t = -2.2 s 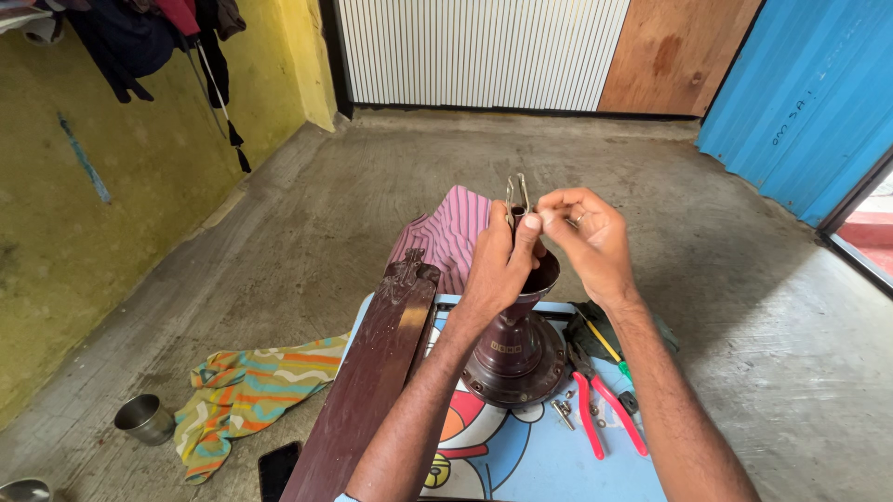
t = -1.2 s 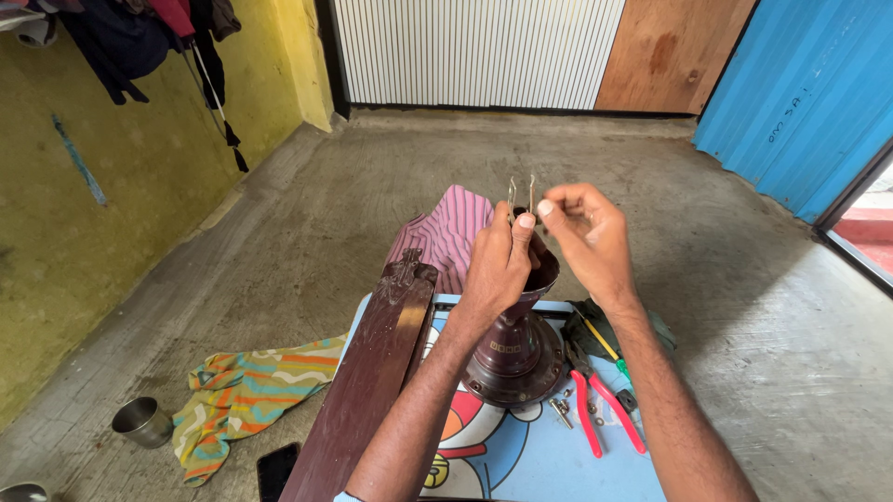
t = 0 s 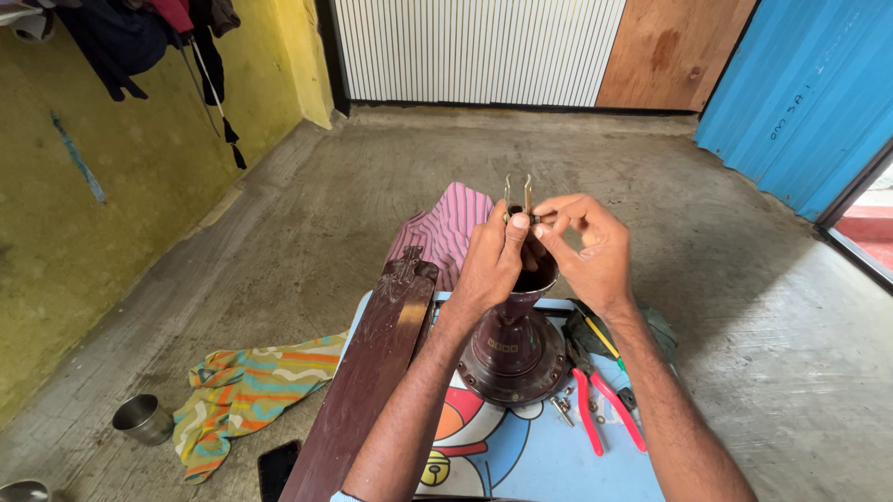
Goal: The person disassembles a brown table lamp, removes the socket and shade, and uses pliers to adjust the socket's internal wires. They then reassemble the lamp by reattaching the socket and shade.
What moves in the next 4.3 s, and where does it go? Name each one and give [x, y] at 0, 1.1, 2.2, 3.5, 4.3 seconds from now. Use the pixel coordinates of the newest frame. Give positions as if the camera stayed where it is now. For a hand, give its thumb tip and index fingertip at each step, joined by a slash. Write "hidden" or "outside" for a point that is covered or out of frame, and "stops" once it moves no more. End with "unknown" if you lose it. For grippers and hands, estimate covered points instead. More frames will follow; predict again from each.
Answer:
right hand: [540, 229]/[554, 228] [545, 227]/[551, 208] [549, 225]/[552, 216] [557, 217]/[560, 204] [552, 218]/[559, 211]

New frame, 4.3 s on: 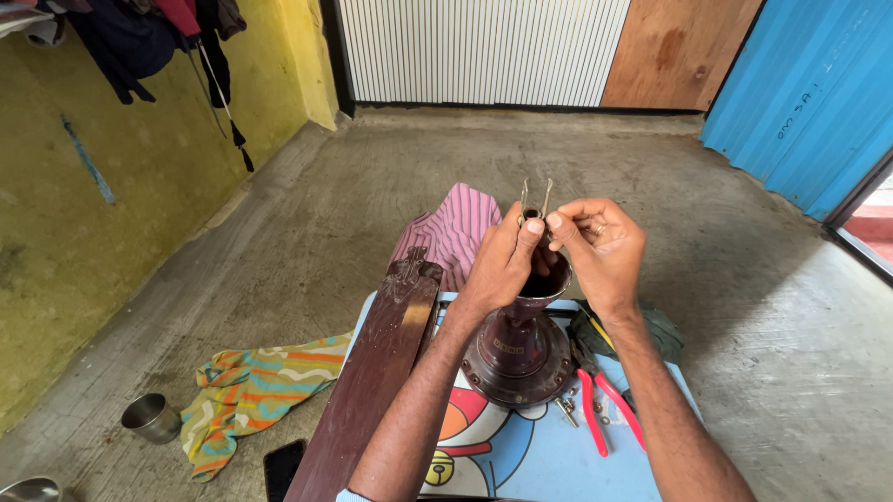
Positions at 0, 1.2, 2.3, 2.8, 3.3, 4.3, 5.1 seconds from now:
metal shackle plate with bolt: [525, 198] [511, 197] [510, 198] [510, 198] [510, 198] [513, 195] [505, 193]
metal shackle plate: [547, 197] [534, 196] [533, 197] [532, 197] [534, 197] [535, 194] [527, 193]
small metal nut: hidden hidden [580, 248] [587, 244] [590, 234] [584, 243] [598, 247]
left hand: [539, 218]/[542, 226] [524, 214]/[533, 227] [525, 214]/[542, 220] [522, 213]/[537, 223] [522, 214]/[536, 223] [527, 213]/[535, 225] [520, 214]/[526, 229]
right hand: [556, 219]/[563, 213] [578, 212]/[558, 213] [539, 231]/[539, 217] [541, 231]/[542, 217] [543, 233]/[543, 216] [546, 229]/[548, 211] [557, 233]/[558, 216]

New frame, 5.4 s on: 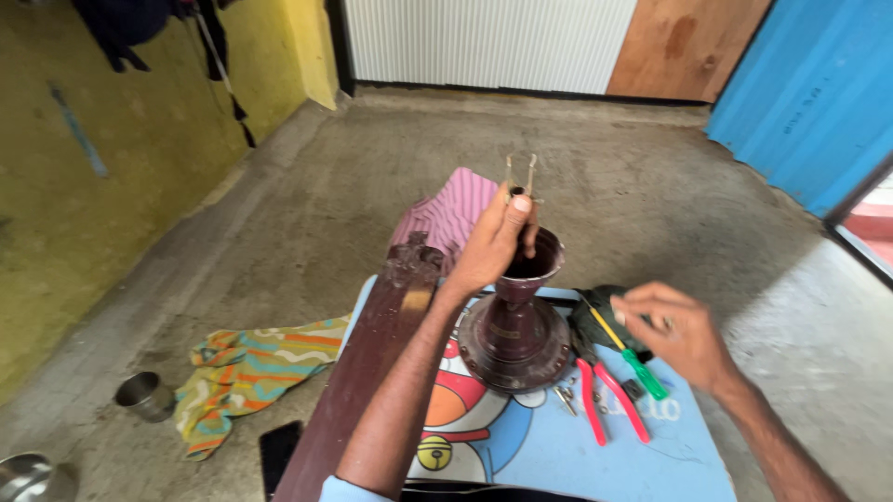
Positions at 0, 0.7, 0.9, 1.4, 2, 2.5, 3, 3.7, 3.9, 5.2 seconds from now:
metal shackle plate with bolt: [509, 176] [516, 169] [527, 183] [526, 182] [529, 187] [529, 189] [529, 190] [530, 193] [528, 189] [540, 188]
metal shackle plate: [530, 176] [541, 168] [552, 183] [549, 181] [552, 185] [552, 188] [551, 189] [552, 193] [552, 189] [554, 184]
left hand: [526, 197]/[532, 212] [533, 192]/[542, 205] [545, 207]/[551, 219] [543, 206]/[550, 218] [549, 212]/[552, 219] [549, 213]/[554, 218] [551, 211]/[554, 218] [549, 213]/[555, 216] [550, 212]/[555, 216] [541, 211]/[535, 201]
right hand: [625, 320]/[616, 301] [666, 412]/[660, 397] [673, 427]/[665, 411] [681, 432]/[676, 412] [614, 403]/[601, 400] [618, 402]/[609, 396] [632, 422]/[627, 404] [681, 431]/[670, 415] [682, 425]/[672, 407] [571, 202]/[574, 191]

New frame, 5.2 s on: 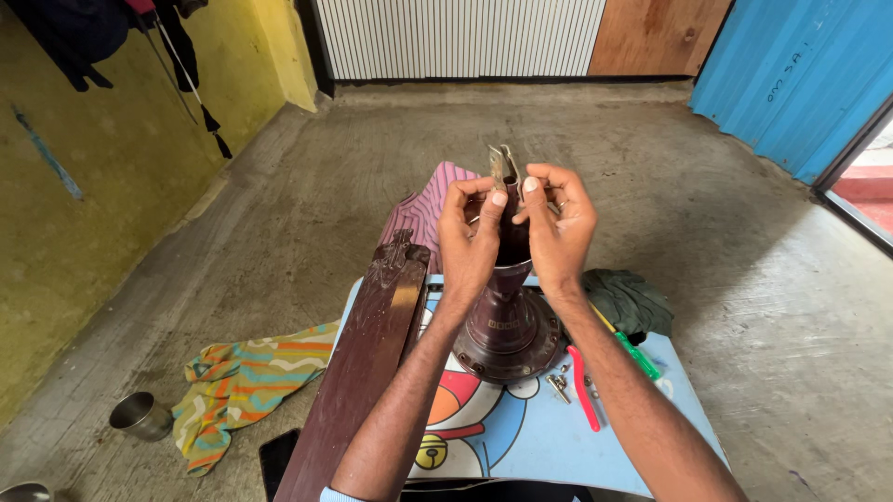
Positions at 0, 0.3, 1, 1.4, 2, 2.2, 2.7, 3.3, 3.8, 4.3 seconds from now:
metal shackle plate with bolt: [497, 170] [488, 168] [490, 163] [496, 165] [490, 165] [472, 162] [467, 201] [495, 283] [489, 299] [464, 297]
metal shackle plate: [511, 166] [505, 165] [511, 165] [511, 170] [524, 169] [533, 165] [563, 173] [523, 279] [500, 297] [472, 295]
left hand: [499, 193]/[494, 184] [494, 192]/[489, 189] [490, 189]/[486, 185] [501, 194]/[489, 183] [490, 194]/[484, 185] [476, 193]/[470, 183] [468, 230]/[466, 222] [496, 307]/[493, 295] [492, 329]/[488, 314] [468, 313]/[475, 295]
right hand: [528, 182]/[531, 171] [521, 186]/[525, 170] [519, 193]/[518, 181] [509, 201]/[518, 183] [519, 199]/[516, 179] [527, 193]/[523, 172] [560, 194]/[552, 174] [521, 306]/[519, 285] [501, 322]/[506, 308] [480, 323]/[481, 306]

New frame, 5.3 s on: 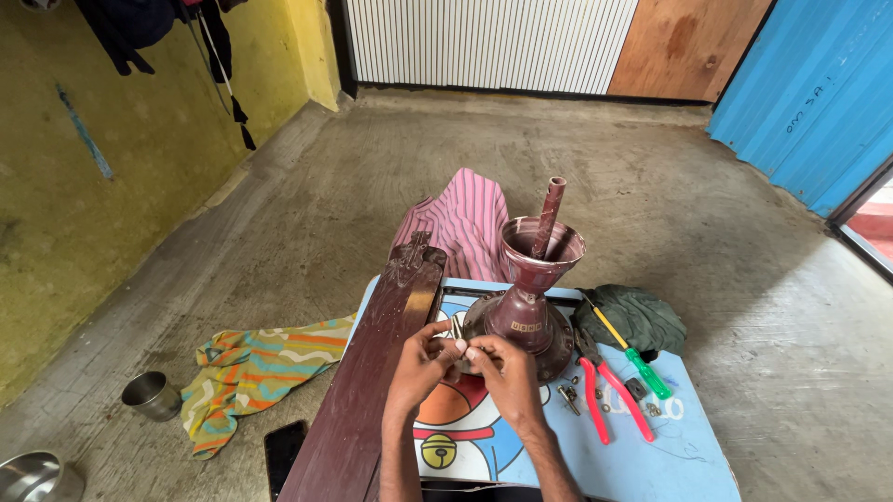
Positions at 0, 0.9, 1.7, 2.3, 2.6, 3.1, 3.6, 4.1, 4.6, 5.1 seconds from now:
metal shackle plate with bolt: [455, 335] hidden [431, 360] stops
metal shackle plate: [462, 339] hidden [439, 361] stops
maroon canopy cup with white marks: [541, 254] [541, 254] [550, 227] [593, 132] [599, 125] [639, 143] [618, 277] [636, 285] [628, 304] [619, 307]
left hand: [463, 345]/[457, 326] [450, 338]/[445, 321] [534, 275]/[532, 244] [562, 197]/[550, 157] [563, 199]/[561, 177] [563, 210]/[562, 189] [556, 250]/[555, 230] [547, 317]/[530, 274] [547, 339]/[523, 277] [548, 333]/[527, 280]
right hand: [471, 352]/[468, 345] [450, 388]/[444, 375] [525, 268]/[586, 222] [557, 189]/[673, 113] [567, 180]/[673, 110] [627, 178]/[673, 148] [604, 294]/[654, 275] [617, 304]/[677, 281] [604, 324]/[667, 295] [627, 307]/[651, 300]

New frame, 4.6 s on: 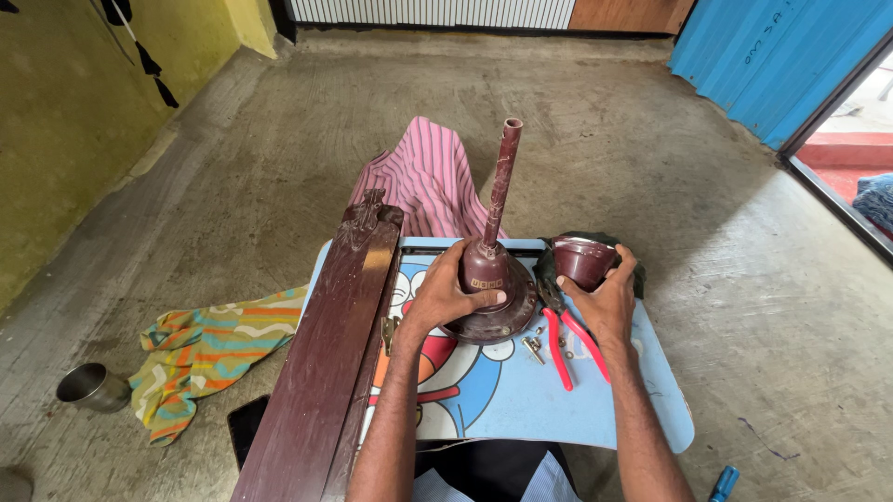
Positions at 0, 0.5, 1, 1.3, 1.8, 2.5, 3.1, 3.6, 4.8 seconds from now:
maroon canopy cup with gold label: [486, 275] [485, 273] [491, 263] [494, 247] [507, 192] [485, 117] [399, 251] [400, 276] [389, 285]
maroon fan motor with downrod: [490, 310] [490, 310] [490, 310] [490, 310] [490, 310] [490, 310] [490, 310] [490, 310] [460, 304]
left hand: [503, 303]/[476, 240] [503, 297]/[480, 243] [509, 285]/[483, 231] [514, 270]/[485, 211] [527, 219]/[499, 150] [504, 139]/[462, 67] [413, 268]/[383, 223] [406, 297]/[395, 242] [485, 261]/[485, 246]
right hand: [562, 281]/[622, 247] [583, 263]/[606, 253] [600, 268]/[601, 261] [605, 281]/[618, 262] [576, 300]/[586, 281] [560, 303]/[568, 286] [559, 298]/[565, 284] [492, 205]/[520, 178] [522, 230]/[522, 212]

